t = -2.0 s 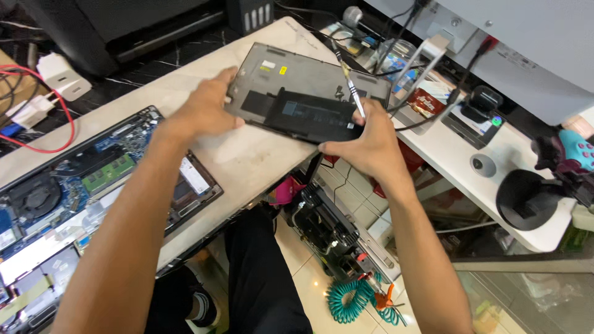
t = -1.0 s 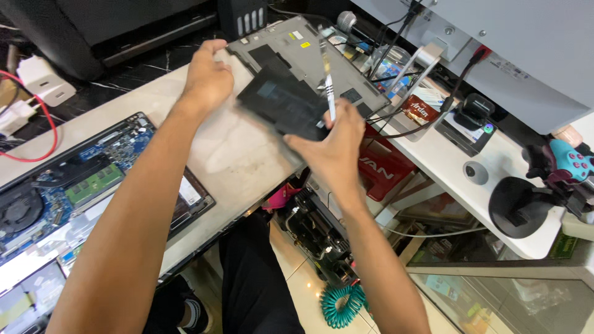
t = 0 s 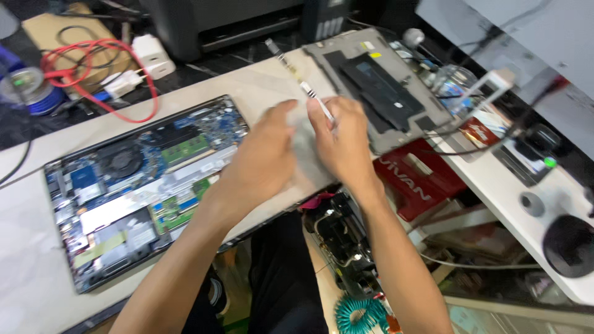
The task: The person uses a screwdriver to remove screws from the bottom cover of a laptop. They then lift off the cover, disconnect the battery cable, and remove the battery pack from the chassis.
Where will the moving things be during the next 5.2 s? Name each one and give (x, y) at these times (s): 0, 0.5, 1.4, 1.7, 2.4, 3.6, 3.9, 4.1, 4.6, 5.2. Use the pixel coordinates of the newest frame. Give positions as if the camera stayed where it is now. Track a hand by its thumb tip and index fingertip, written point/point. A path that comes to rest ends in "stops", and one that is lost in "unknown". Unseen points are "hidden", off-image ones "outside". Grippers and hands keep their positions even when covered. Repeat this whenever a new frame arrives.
silver precision screwdriver: (304, 86) (152, 194) (55, 198) (60, 195) (6, 222) (1, 220) (6, 215) outside outside outside
left hand: (287, 134)/(294, 102) (9, 258)/(5, 209) (35, 260)/(15, 225) (35, 259)/(16, 225) (32, 258)/(39, 240) (33, 257)/(36, 239) (27, 259)/(32, 237) (5, 252)/outside (13, 205)/outside (12, 214)/(10, 204)
right hand: (312, 102)/(323, 131) (172, 193)/(178, 189) (55, 183)/(68, 165) (58, 179)/(76, 162) outside/(14, 188) outside outside outside outside outside

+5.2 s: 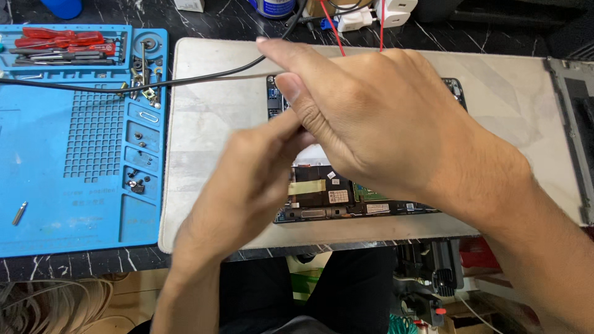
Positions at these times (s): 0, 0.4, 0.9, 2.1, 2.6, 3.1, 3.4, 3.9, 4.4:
silver precision screwdriver: (311, 139) (321, 140) (356, 127) (328, 141) (352, 136) (395, 128) (381, 129) (412, 166) (473, 181)
tiny screw: hidden hidden (286, 165) (131, 161) (146, 151) (146, 151) hidden hidden hidden
left hand: (310, 138)/(321, 129) (276, 152)/(284, 132) (267, 176)/(273, 160) (131, 164)/(126, 160) (124, 182)/(140, 147) (126, 202)/(146, 157) (226, 170)/(218, 140) (272, 195)/(275, 150) (356, 218)/(362, 189)
right hand: (291, 89)/(269, 41) (313, 136)/(293, 92) (373, 103)/(358, 88) (361, 104)/(359, 106) (395, 99)/(390, 101) (445, 95)/(444, 95) (412, 106)/(414, 97) (437, 172)/(445, 158) (515, 182)/(524, 174)

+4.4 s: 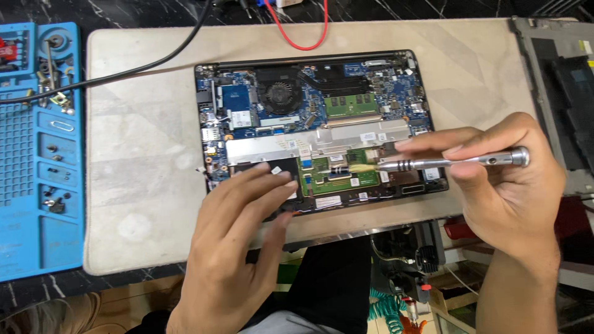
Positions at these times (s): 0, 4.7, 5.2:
silver precision screwdriver: (413, 164) hidden (503, 158)
left hand: (290, 216)/(293, 184) (436, 194)/(439, 169) (433, 197)/(437, 171)

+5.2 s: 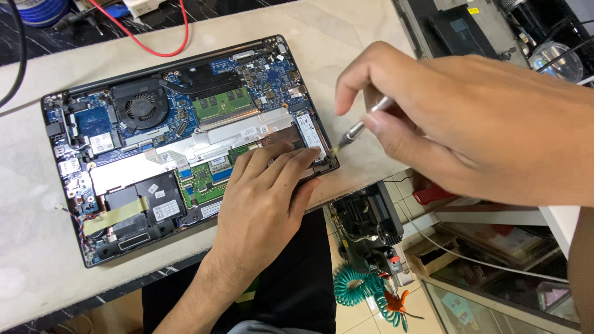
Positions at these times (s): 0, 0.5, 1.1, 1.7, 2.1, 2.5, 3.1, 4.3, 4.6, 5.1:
silver precision screwdriver: (357, 128) (360, 134) (381, 122) (188, 147) (62, 163) (84, 155) outside (302, 160) (437, 123) (334, 140)
tiny screw: (325, 159) (325, 160) (241, 189) (65, 232) outside outside outside hidden hidden hidden
left hand: (319, 180)/(315, 153) (318, 180)/(315, 153) (241, 199)/(233, 195) (24, 241)/(38, 236) outside outside outside (225, 186)/(214, 167) (301, 174)/(282, 165) (290, 179)/(277, 164)
right hand: (373, 122)/(354, 106) (363, 126)/(363, 104) (436, 75)/(441, 52) (198, 102)/(214, 85) (51, 123)/(93, 102) (83, 118)/(124, 100) (14, 175)/(43, 160) (346, 143)/(344, 148) (440, 105)/(432, 80) (300, 144)/(324, 136)

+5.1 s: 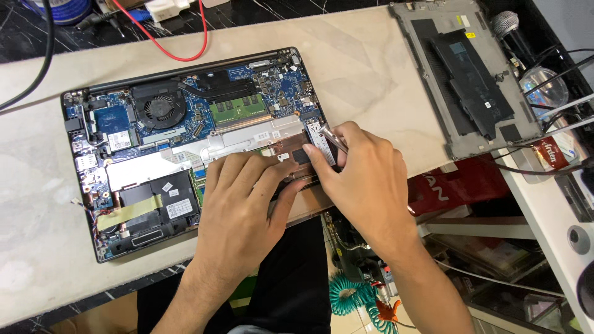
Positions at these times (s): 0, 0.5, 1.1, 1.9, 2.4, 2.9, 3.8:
silver precision screwdriver: (342, 147) (338, 131) (343, 132) (351, 155) (352, 182) (375, 178) (462, 117)
M.2 SSD with white label: (320, 142) (320, 138) (323, 138) (315, 148) (310, 180) (336, 160) (448, 104)
left hand: (303, 181)/(291, 166) (301, 181)/(291, 167) (307, 190)/(294, 166) (300, 183)/(277, 143) (296, 184)/(286, 143) (302, 189)/(292, 147) (318, 195)/(310, 160)
right hand: (310, 149)/(332, 142) (311, 142)/(339, 156) (314, 144)/(339, 154) (309, 161)/(341, 173) (318, 179)/(339, 202) (350, 170)/(370, 183) (445, 112)/(462, 110)

